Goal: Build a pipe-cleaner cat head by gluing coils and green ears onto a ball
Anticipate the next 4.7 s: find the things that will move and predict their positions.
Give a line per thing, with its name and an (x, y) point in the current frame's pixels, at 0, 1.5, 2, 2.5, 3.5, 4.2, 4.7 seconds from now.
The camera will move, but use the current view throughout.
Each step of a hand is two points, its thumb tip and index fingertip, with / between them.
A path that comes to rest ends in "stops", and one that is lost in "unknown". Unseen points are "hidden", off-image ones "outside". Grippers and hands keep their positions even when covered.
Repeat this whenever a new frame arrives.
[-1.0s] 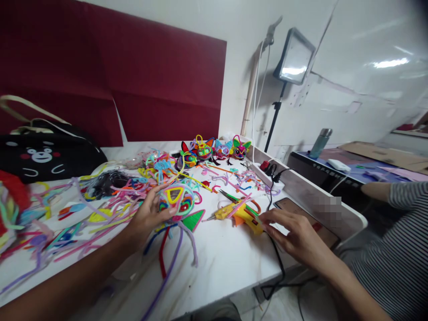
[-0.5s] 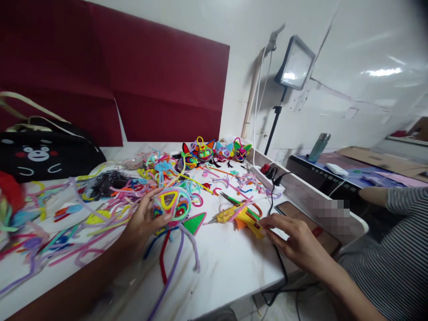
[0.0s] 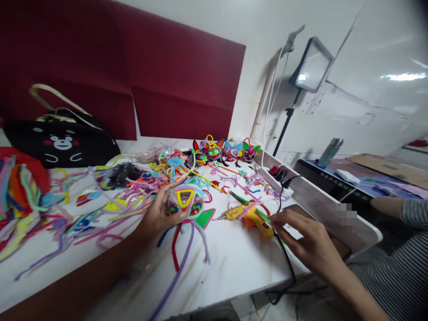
teal pipe-cleaner flower: hidden hidden hidden hidden (241, 170) (216, 207) (215, 207)
right hand: (276, 224)/(270, 225) (241, 171)/(242, 167) (241, 172)/(242, 168) (239, 161)/(241, 160) (240, 171)/(240, 173) (219, 208)/(220, 206) (219, 216)/(219, 203)

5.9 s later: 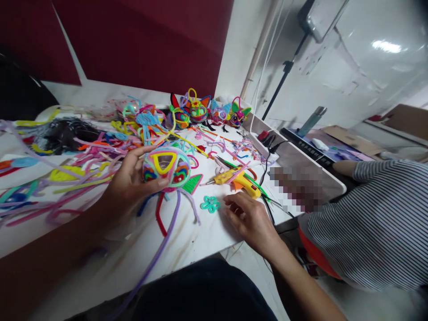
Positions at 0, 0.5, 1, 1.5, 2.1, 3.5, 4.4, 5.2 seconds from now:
multicolored pipe-cleaner cat head ball: (167, 168) (169, 168) (170, 169) (174, 174) (172, 173) (168, 168) (168, 165) hidden
yellow hot glue gun: (240, 179) (240, 179) (240, 179) (236, 179) (237, 178) (254, 162) (260, 157) (256, 157)
short pink pipe cleaner: (237, 174) (237, 174) (237, 174) (237, 174) (236, 173) (264, 158) (275, 154) (274, 159)
left hand: (170, 176)/(157, 149) (172, 178)/(158, 149) (170, 181)/(158, 149) (172, 184)/(158, 151) (173, 183)/(159, 150) (184, 172)/(165, 149) (203, 160)/(191, 134) (253, 133)/(244, 138)
right hand: (226, 210)/(221, 206) (215, 207)/(213, 205) (241, 198)/(240, 193) (244, 193)/(246, 189) (244, 188)/(246, 191) (261, 175)/(260, 175) (268, 172)/(265, 171) (264, 174)/(261, 170)

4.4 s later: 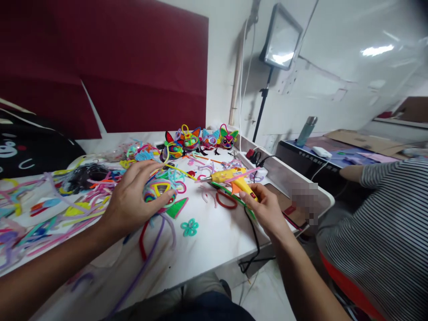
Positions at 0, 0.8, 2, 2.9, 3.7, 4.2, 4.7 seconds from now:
yellow hot glue gun: (234, 177) (233, 178) (268, 167) (264, 168) (239, 174) (230, 177) (225, 180)
short pink pipe cleaner: (239, 175) (241, 180) (221, 181) (216, 176) (112, 174) (99, 184) (94, 193)
left hand: (173, 188)/(166, 168) (219, 159)/(213, 164) (225, 171)/(219, 178) (210, 185)/(214, 181) (128, 177)/(128, 171) (115, 181)/(116, 177) (97, 165)/(97, 157)
right hand: (239, 192)/(241, 191) (238, 194)/(238, 190) (271, 182)/(272, 179) (268, 185)/(270, 181) (245, 195)/(249, 185) (236, 197)/(241, 189) (230, 201)/(235, 191)

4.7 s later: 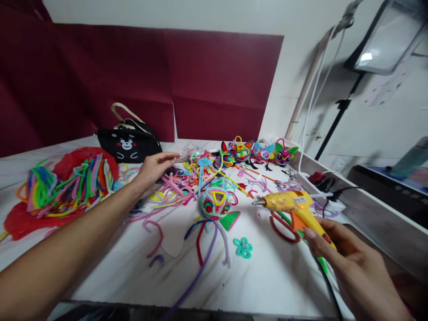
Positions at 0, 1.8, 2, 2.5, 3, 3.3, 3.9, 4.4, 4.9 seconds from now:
yellow hot glue gun: (294, 203) (299, 209) (299, 208) (300, 210) (301, 211) (305, 211) (330, 233) (314, 224) (304, 214)
left hand: (179, 163)/(179, 157) (182, 165)/(182, 166) (183, 163)/(178, 168) (181, 164)/(181, 162) (178, 169)/(178, 164) (182, 164)/(178, 162) (273, 168)/(272, 166) (228, 169)/(224, 168) (219, 215)/(211, 183)
right hand: (305, 232)/(305, 219) (313, 250)/(301, 231) (314, 248)/(301, 230) (313, 247)/(300, 232) (315, 242)/(302, 233) (321, 247)/(305, 234) (363, 278)/(335, 257) (340, 259)/(318, 247) (298, 245)/(294, 229)

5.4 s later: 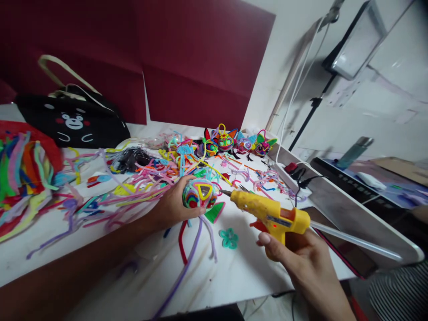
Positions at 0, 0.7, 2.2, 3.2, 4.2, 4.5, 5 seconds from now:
yellow hot glue gun: (274, 215) (259, 228) (245, 232) (243, 234) (251, 243) (249, 244) (238, 238)
left hand: (205, 209)/(197, 179) (198, 212)/(188, 176) stops
right hand: (257, 236)/(259, 227) (239, 234)/(244, 226) (233, 241)/(235, 231) (233, 243)/(235, 234) (237, 240)/(242, 233) (238, 243)/(240, 234) (229, 240)/(232, 232)

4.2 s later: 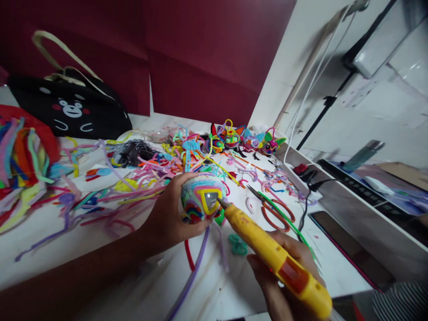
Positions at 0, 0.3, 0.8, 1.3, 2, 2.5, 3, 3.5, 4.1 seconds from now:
multicolored pipe-cleaner cat head ball: (202, 198) (202, 198) (202, 198) (202, 198) (203, 199) (202, 199) (204, 198) (199, 189) (200, 189)
yellow hot glue gun: (274, 255) (272, 256) (257, 248) (259, 249) (257, 250) (259, 254) (281, 238) (298, 193) (287, 212)
left hand: (207, 215)/(199, 177) (207, 215)/(198, 176) (207, 215)/(199, 177) (207, 216)/(199, 177) (207, 216)/(197, 177) (207, 215)/(197, 176) (209, 218)/(198, 176) (205, 206)/(191, 169) (208, 207)/(192, 170)
right hand: (257, 250)/(261, 242) (257, 253)/(260, 243) (246, 249)/(249, 240) (249, 251)/(251, 238) (246, 254)/(250, 240) (246, 254)/(250, 245) (258, 250)/(262, 233) (294, 201)/(294, 210) (288, 218)/(291, 219)

